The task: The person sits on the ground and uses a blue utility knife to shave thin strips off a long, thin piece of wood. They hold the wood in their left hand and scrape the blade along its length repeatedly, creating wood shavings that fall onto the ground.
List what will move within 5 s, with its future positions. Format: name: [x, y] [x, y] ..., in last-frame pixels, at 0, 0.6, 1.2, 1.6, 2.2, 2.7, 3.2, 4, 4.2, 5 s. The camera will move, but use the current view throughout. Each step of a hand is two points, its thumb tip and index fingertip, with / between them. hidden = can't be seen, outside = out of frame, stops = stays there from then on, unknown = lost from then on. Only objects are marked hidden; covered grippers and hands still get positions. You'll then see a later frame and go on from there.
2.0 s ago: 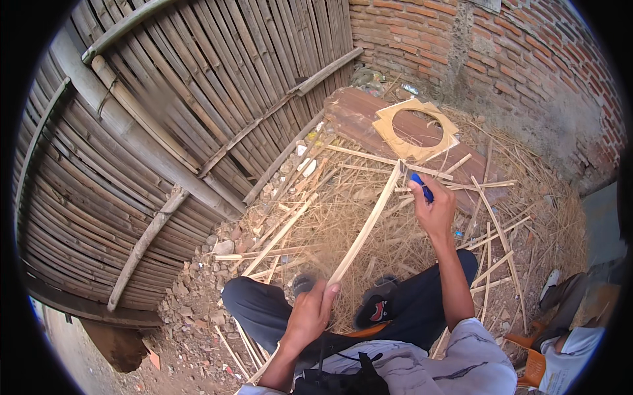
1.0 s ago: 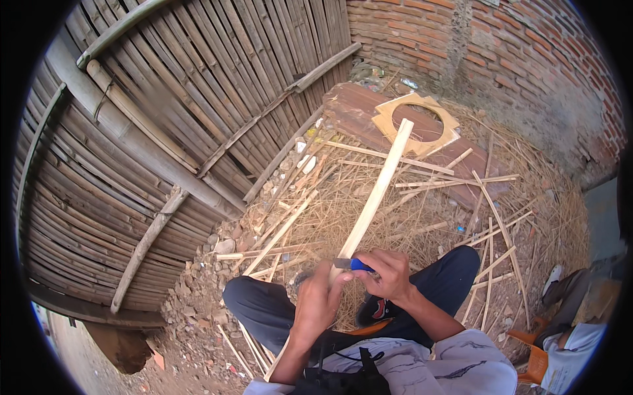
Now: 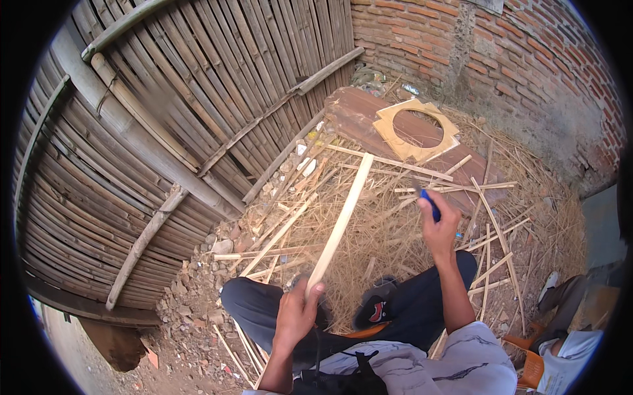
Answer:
long pale wood strip: [333, 241] [349, 235] [346, 251] [313, 247] [358, 247] [365, 246] [367, 243] [364, 231] [361, 229] [364, 248]
blue utility knife: [427, 199] [346, 268] [404, 203] [409, 222] [397, 240] [401, 240] [403, 236] [356, 272] [354, 272] [428, 196]
left hand: [323, 283]/[314, 294] [341, 273]/[334, 274] [325, 292]/[322, 299] [300, 287]/[300, 304] [334, 284]/[332, 297] [340, 284]/[337, 298] [345, 284]/[344, 285] [363, 283]/[348, 269] [360, 278]/[347, 271] [345, 291]/[340, 297]
right hand: [417, 201]/[423, 193] [347, 274]/[348, 260] [398, 202]/[404, 196] [403, 226]/[408, 218] [376, 247]/[372, 235] [373, 245]/[373, 231] [377, 240]/[377, 224] [356, 277]/[360, 263] [353, 279]/[356, 263] [419, 199]/[425, 191]

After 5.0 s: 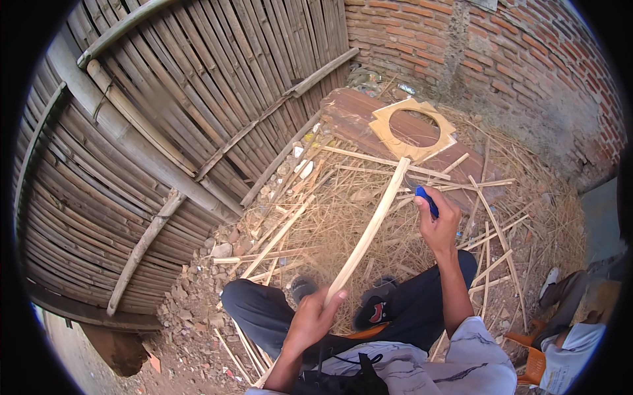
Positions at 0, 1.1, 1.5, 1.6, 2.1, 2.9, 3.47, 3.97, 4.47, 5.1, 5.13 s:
long pale wood strip: [360, 249] [360, 258] [318, 254] [314, 250] [347, 228] [362, 252] [351, 230] [345, 230] [309, 250] [353, 241] [354, 239]
blue utility knife: [423, 196] [404, 212] [443, 170] [426, 187] [348, 273] [430, 182] [345, 277] [359, 242] [438, 166] [391, 229] [390, 227]
left hand: [342, 292]/[337, 299] [338, 305]/[333, 309] [306, 302]/[306, 313] [303, 296]/[303, 310] [350, 287]/[340, 282] [343, 299]/[334, 307] [348, 281]/[340, 289] [341, 280]/[332, 279] [298, 290]/[298, 311] [339, 275]/[332, 285] [340, 275]/[332, 285]
right hand: [415, 200]/[420, 191] [401, 213]/[405, 204] [442, 171]/[440, 171] [423, 188]/[421, 187] [345, 281]/[349, 267] [423, 186]/[426, 182] [346, 283]/[348, 269] [356, 249]/[361, 235] [435, 165]/[437, 165] [364, 234]/[361, 221] [362, 233]/[359, 222]

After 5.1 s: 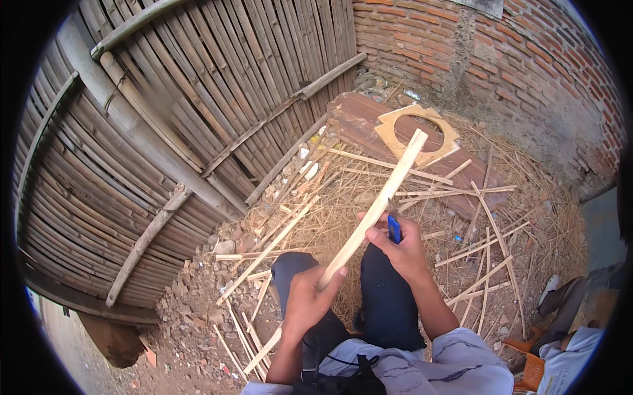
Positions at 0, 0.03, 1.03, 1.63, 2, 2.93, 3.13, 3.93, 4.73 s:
long pale wood strip: [357, 237] [357, 235] [362, 219] [353, 213] [355, 243] [353, 220] [359, 244] [348, 238] [348, 220]
blue utility knife: [394, 226] [393, 224] [363, 257] [354, 251] [446, 163] [350, 256] [451, 166] [370, 231] [352, 258]
left hand: [342, 270]/[335, 281] [343, 270]/[335, 280] [334, 276]/[334, 263] [328, 272]/[337, 266] [319, 296]/[327, 293] [330, 277]/[335, 270] [324, 302]/[332, 298] [329, 286]/[327, 281] [327, 280]/[322, 274]
right hand: [368, 230]/[365, 218] [366, 229]/[363, 219] [353, 267]/[361, 249] [349, 261]/[358, 244] [434, 165]/[437, 161] [350, 256]/[357, 239] [448, 160]/[449, 159] [362, 236]/[371, 225] [347, 265]/[355, 252]

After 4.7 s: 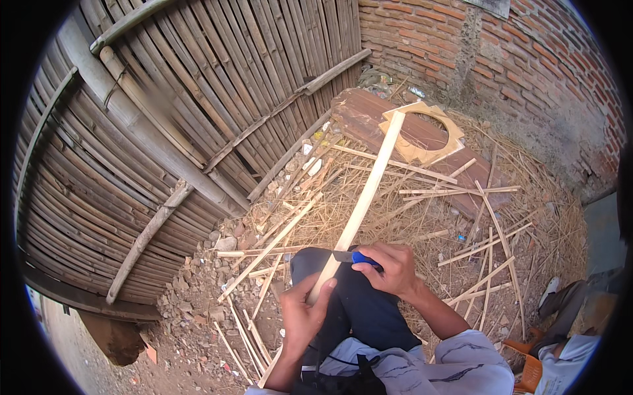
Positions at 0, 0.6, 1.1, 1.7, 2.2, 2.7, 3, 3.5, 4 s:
long pale wood strip: [355, 219] [355, 230] [320, 225] [356, 245] [356, 248] [353, 250] [353, 250] [348, 252] [339, 262]
blue utility knife: [358, 259] [393, 208] [434, 199] [419, 206] [427, 207] [427, 208] [432, 205] [436, 205] [450, 206]
left hand: [332, 281]/[327, 274] [331, 289]/[327, 283] [305, 282]/[303, 285] [322, 288]/[318, 290] [326, 293]/[323, 293] [325, 293]/[320, 296] [323, 294]/[319, 295] [319, 293]/[315, 293] [309, 296]/[305, 294]
right hand: [353, 266]/[361, 252] [386, 211]/[390, 201] [424, 195]/[424, 193] [398, 203]/[393, 200] [408, 200]/[411, 186] [409, 201]/[415, 178] [413, 201]/[417, 176] [422, 206]/[417, 178] [439, 207]/[433, 180]

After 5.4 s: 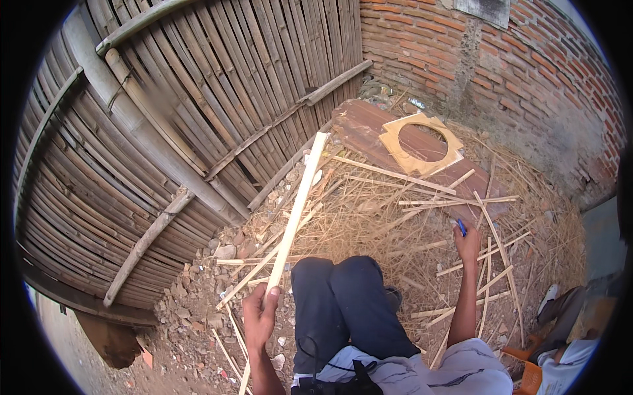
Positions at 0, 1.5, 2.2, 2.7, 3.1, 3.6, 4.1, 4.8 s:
long pale wood strip: [289, 235] [361, 225] [333, 236] [361, 232] [329, 256] [348, 227] [345, 256] [337, 240]
blue utility knife: [461, 227] [374, 249] [404, 226] [359, 263] [467, 157] [346, 268] [409, 175] [396, 223]
left hand: [275, 289]/[280, 295] [337, 287]/[333, 292] [311, 294]/[309, 308] [334, 289]/[333, 305] [301, 310]/[304, 323] [318, 290]/[325, 306] [313, 304]/[313, 318] [305, 290]/[323, 314]
right hand: [456, 226]/[461, 221] [367, 256]/[376, 241] [394, 226]/[398, 221] [353, 273]/[361, 259] [458, 152]/[456, 151] [339, 277]/[346, 262] [403, 173]/[405, 169] [383, 224]/[381, 215]

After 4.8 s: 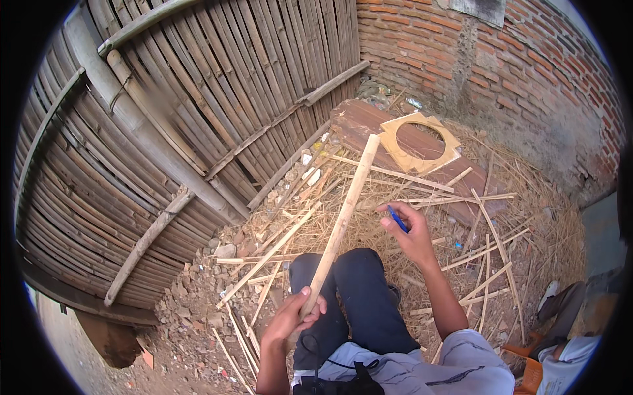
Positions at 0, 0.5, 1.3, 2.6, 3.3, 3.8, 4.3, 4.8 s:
long pale wood strip: [337, 234] [361, 243] [361, 239] [353, 243] [359, 242] [360, 237] [358, 260] [356, 239]
blue utility knife: [396, 217] [395, 220] [395, 233] [458, 174] [413, 208] [366, 259] [439, 181] [358, 261]
left hand: [306, 284]/[323, 308] [323, 284]/[339, 305] [347, 266]/[351, 262] [331, 287]/[328, 276] [340, 287]/[336, 274] [340, 283]/[338, 272] [334, 300]/[330, 289] [337, 284]/[340, 272]
right hand: [382, 219]/[381, 210] [372, 228]/[365, 218] [376, 232]/[376, 217] [450, 171]/[452, 169] [403, 209]/[411, 200] [357, 269]/[367, 253] [431, 179]/[435, 174] [350, 271]/[361, 256]

